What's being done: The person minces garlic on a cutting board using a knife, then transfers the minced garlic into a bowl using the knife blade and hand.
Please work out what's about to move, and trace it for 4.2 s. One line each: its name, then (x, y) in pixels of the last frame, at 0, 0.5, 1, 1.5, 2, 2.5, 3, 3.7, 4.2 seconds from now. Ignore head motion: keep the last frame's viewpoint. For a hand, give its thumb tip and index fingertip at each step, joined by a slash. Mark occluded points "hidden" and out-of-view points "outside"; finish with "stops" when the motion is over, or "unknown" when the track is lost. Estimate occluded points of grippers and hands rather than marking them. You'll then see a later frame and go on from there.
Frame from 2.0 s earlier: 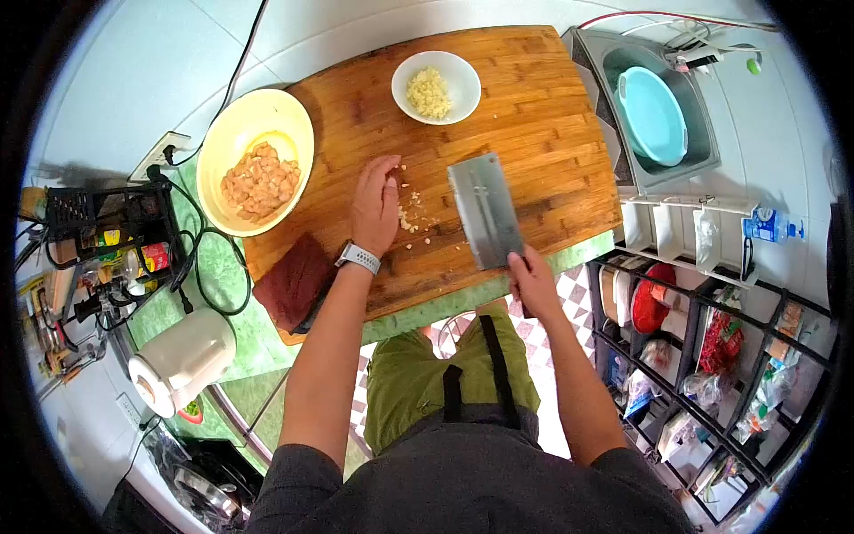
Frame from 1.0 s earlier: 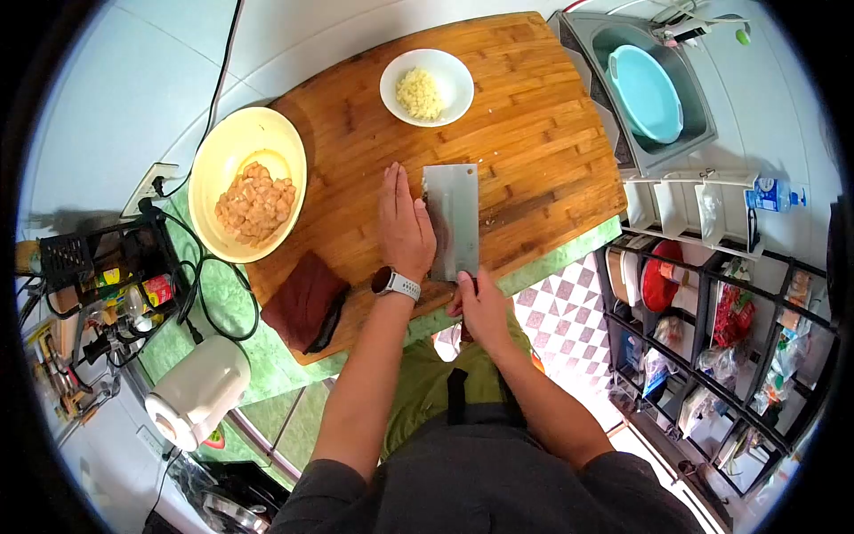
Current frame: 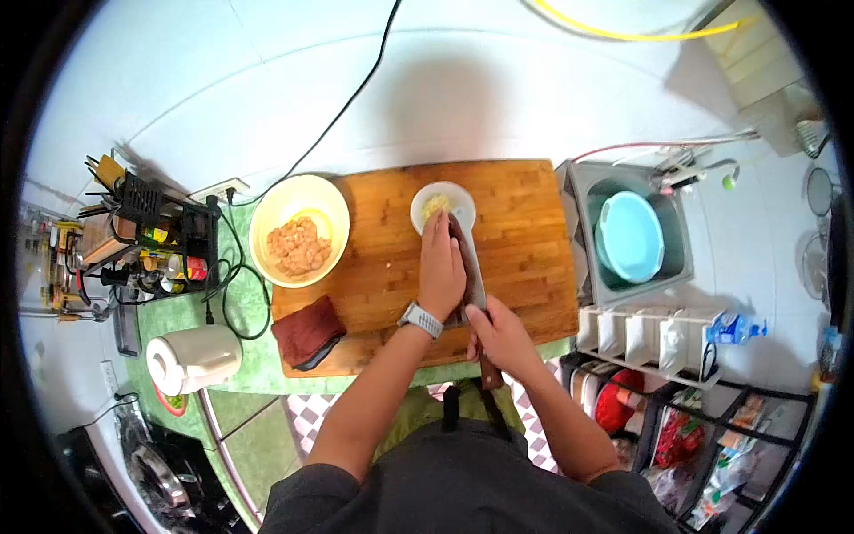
steel cleaver with wooden handle: (471, 274) (495, 220) (494, 217) (498, 220) (543, 237) (553, 263) (542, 254) (504, 247) (490, 256)
left hand: (452, 241)/(443, 213) (435, 189)/(432, 165) (444, 233)/(458, 197) (436, 227)/(448, 189) (440, 208)/(441, 205) (444, 205)/(445, 204) (444, 202)/(434, 205) (431, 224)/(431, 249) (405, 229)/(414, 251)
right hand: (469, 309)/(470, 317) (509, 226)/(516, 244) (507, 220)/(517, 238) (521, 227)/(524, 245) (572, 253)/(569, 267) (572, 285)/(566, 290) (559, 277)/(557, 287) (522, 261)/(515, 266) (506, 279)/(504, 288)

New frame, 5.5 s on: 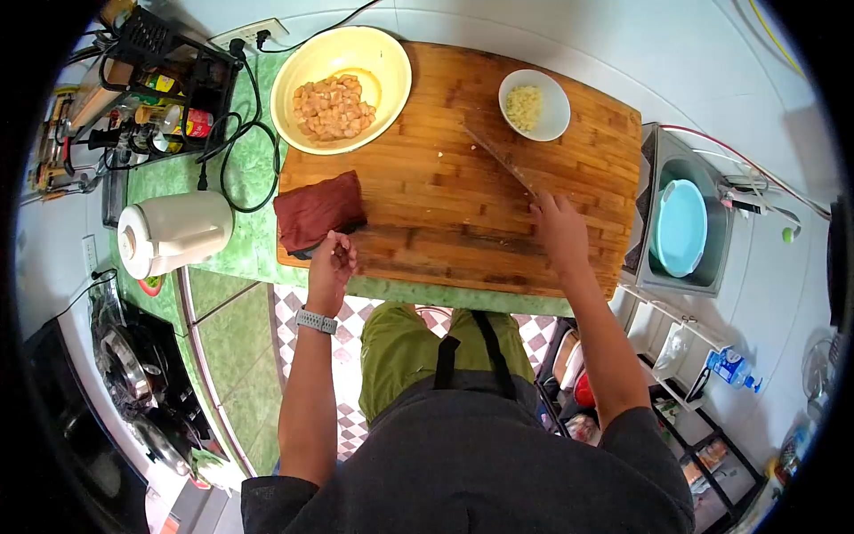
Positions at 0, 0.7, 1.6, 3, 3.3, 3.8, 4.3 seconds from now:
steel cleaver with wooden handle: (506, 164) (482, 188) (568, 233) (520, 259) (479, 252) (454, 245) (451, 243)
left hand: (330, 230)/(342, 246) (360, 237)/(373, 250) (357, 212)/(364, 226) (426, 218)/(421, 208) (422, 224)/(423, 209) (428, 224)/(427, 213) (429, 223)/(427, 216)
right hand: (535, 206)/(543, 196) (542, 205)/(532, 188) (576, 267)/(569, 272) (522, 296)/(516, 302) (486, 292)/(480, 300) (458, 286)/(454, 294) (455, 284)/(451, 294)

